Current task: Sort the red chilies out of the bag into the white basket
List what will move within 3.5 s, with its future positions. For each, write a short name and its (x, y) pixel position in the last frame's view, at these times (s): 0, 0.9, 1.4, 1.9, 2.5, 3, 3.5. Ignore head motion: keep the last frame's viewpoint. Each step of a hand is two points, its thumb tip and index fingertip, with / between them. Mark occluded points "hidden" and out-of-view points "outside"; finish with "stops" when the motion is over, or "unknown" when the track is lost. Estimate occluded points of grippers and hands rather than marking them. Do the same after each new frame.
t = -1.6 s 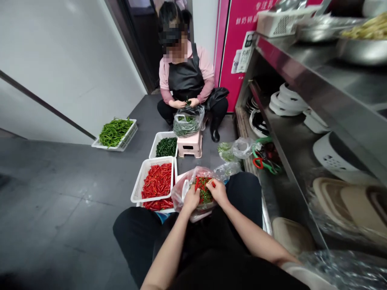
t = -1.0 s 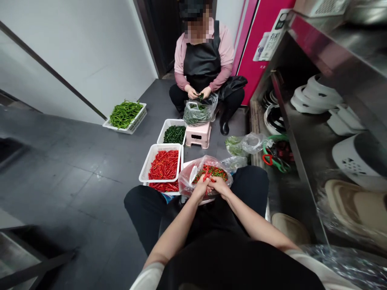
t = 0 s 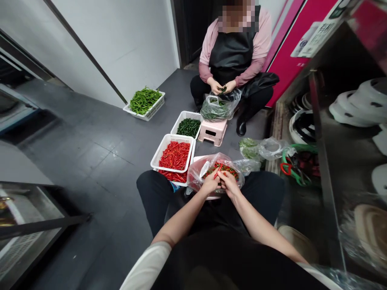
handful of red chilies: (217, 173) (223, 178) (224, 177) (222, 170) (210, 175) (216, 177) (217, 174)
left hand: (221, 178)/(220, 170) (224, 182)/(222, 187) (221, 171)/(223, 176) (204, 172)/(200, 160) (207, 178)/(207, 176) (214, 172)/(212, 174) (214, 169)/(213, 172)
right hand: (218, 174)/(221, 178) (220, 174)/(225, 178) (215, 178)/(220, 180) (222, 173)/(220, 169) (210, 178)/(212, 178) (213, 177)/(215, 180) (213, 179)/(217, 181)

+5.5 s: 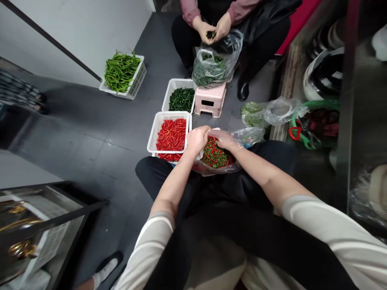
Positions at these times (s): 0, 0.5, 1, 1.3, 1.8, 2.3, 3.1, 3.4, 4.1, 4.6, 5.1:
handful of red chilies: hidden hidden (219, 154) (224, 156) (216, 154) (214, 153) (217, 156) (219, 160) (216, 157) (212, 154) (198, 146)
left hand: (209, 130)/(211, 130) (207, 135)/(206, 128) (212, 153)/(212, 144) (209, 149)/(211, 151) (221, 155)/(217, 149) (221, 155)/(219, 151) (218, 161)/(219, 156) (219, 164)/(221, 158) (220, 162)/(219, 159) (212, 148)/(215, 148) (204, 147)/(203, 144)

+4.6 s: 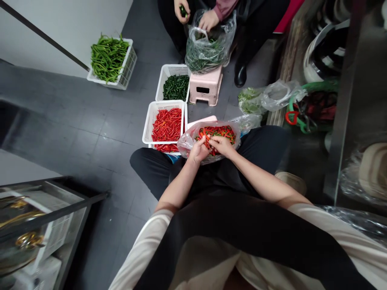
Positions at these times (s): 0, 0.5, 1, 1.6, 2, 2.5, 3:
handful of red chilies: (206, 142) (191, 133) (164, 128) hidden hidden hidden hidden
left hand: (206, 135)/(210, 136) (197, 134)/(196, 131) (169, 129)/(166, 124) (213, 137)/(213, 136) (212, 135)/(209, 137) (209, 136)/(208, 138) (206, 134)/(204, 136)
right hand: (209, 142)/(213, 147) (219, 141)/(216, 140) (212, 151)/(210, 146) (215, 137)/(217, 137) (213, 141)/(215, 142) (215, 142)/(217, 141) (214, 141)/(216, 144)

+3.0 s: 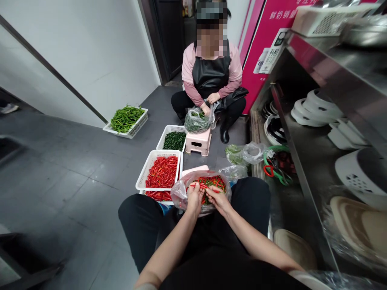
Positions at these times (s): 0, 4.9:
handful of red chilies: (197, 187) (185, 190)
left hand: (199, 182)/(198, 184) (193, 190)/(191, 191)

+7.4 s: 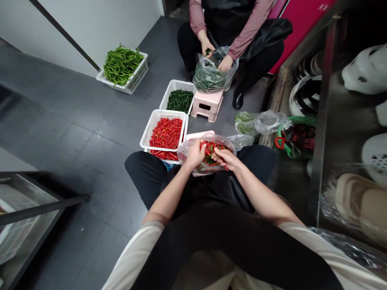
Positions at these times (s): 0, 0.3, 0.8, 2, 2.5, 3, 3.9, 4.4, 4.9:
handful of red chilies: (202, 147) (200, 145) (158, 129) (168, 130) hidden hidden hidden hidden hidden
left hand: (205, 145)/(205, 146) (204, 142)/(203, 145) (164, 129)/(162, 129) (204, 152)/(205, 150) (205, 150)/(206, 148) (208, 144)/(206, 149) (205, 149)/(202, 150) (205, 150)/(206, 153) (198, 147)/(202, 152)
right hand: (212, 149)/(213, 156) (207, 153)/(211, 157) (209, 150)/(213, 154) (214, 153)/(217, 150) (215, 148)/(219, 150) (209, 153)/(214, 157) (211, 145)/(209, 143) (207, 158)/(209, 162) (204, 147)/(208, 143)

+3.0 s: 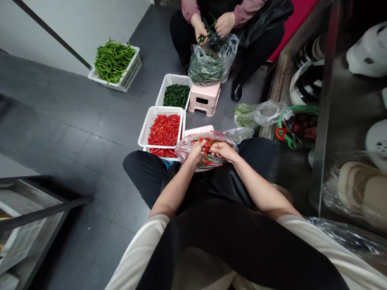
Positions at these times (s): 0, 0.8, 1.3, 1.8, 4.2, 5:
handful of red chilies: (205, 147) (203, 144) (201, 146) (197, 146) (205, 147) (204, 147)
left hand: (207, 140)/(205, 145) (203, 145)/(201, 146) (204, 145)/(205, 148) (196, 143)/(201, 148) unknown
right hand: (208, 149)/(213, 153) (209, 140)/(208, 138) (206, 154)/(208, 158) (203, 143)/(207, 139) (209, 144)/(211, 149) (210, 138)/(212, 143)

